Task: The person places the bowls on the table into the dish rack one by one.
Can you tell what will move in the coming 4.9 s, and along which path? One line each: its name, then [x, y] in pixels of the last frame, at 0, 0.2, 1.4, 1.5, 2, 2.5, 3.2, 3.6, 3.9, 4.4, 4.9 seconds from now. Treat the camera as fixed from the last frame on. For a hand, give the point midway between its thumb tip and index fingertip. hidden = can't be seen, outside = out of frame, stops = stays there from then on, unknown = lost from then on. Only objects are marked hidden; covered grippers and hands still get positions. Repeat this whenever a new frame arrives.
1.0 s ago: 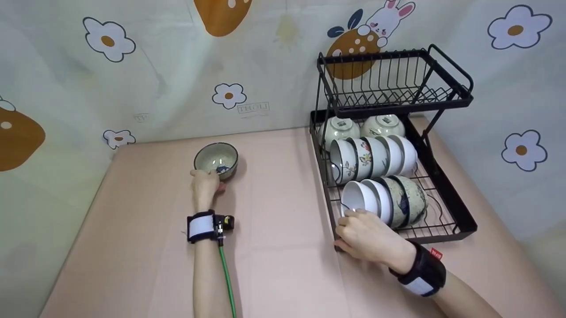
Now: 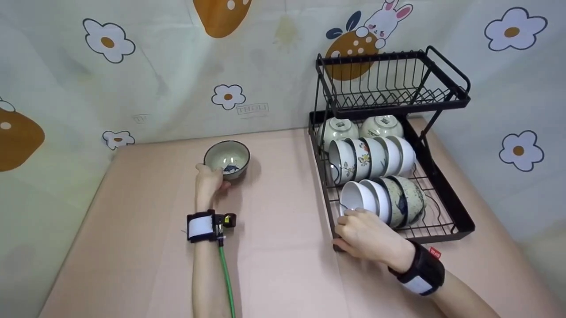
speckled bowl with blue fish: [227, 160] [231, 158] [300, 164] [307, 167] [334, 179] [351, 188] [362, 187] [374, 179] [390, 169] [423, 160] [444, 157]
left hand: [203, 170] [208, 167] [278, 168] [285, 170] [310, 177] [325, 183] [334, 183] [331, 181] [326, 190] [332, 209] [325, 203]
right hand: [334, 241] [334, 237] [350, 193] [351, 191] [357, 184] [372, 182] [380, 179] [393, 174] [411, 164] [448, 154] [475, 150]

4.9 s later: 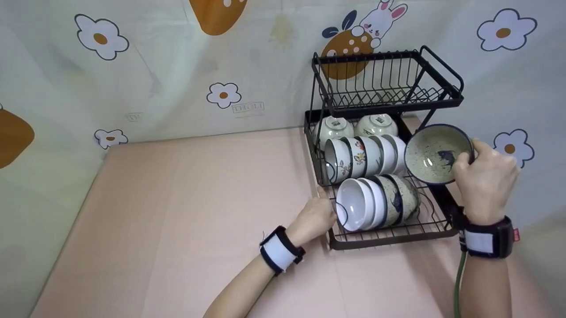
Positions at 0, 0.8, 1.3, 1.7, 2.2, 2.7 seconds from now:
speckled bowl with blue fish: [439, 155] [433, 175] [420, 189] [417, 192] [414, 195] [414, 197]
right hand: [469, 148] [458, 171] [435, 181] [430, 182] [426, 186] [419, 186]

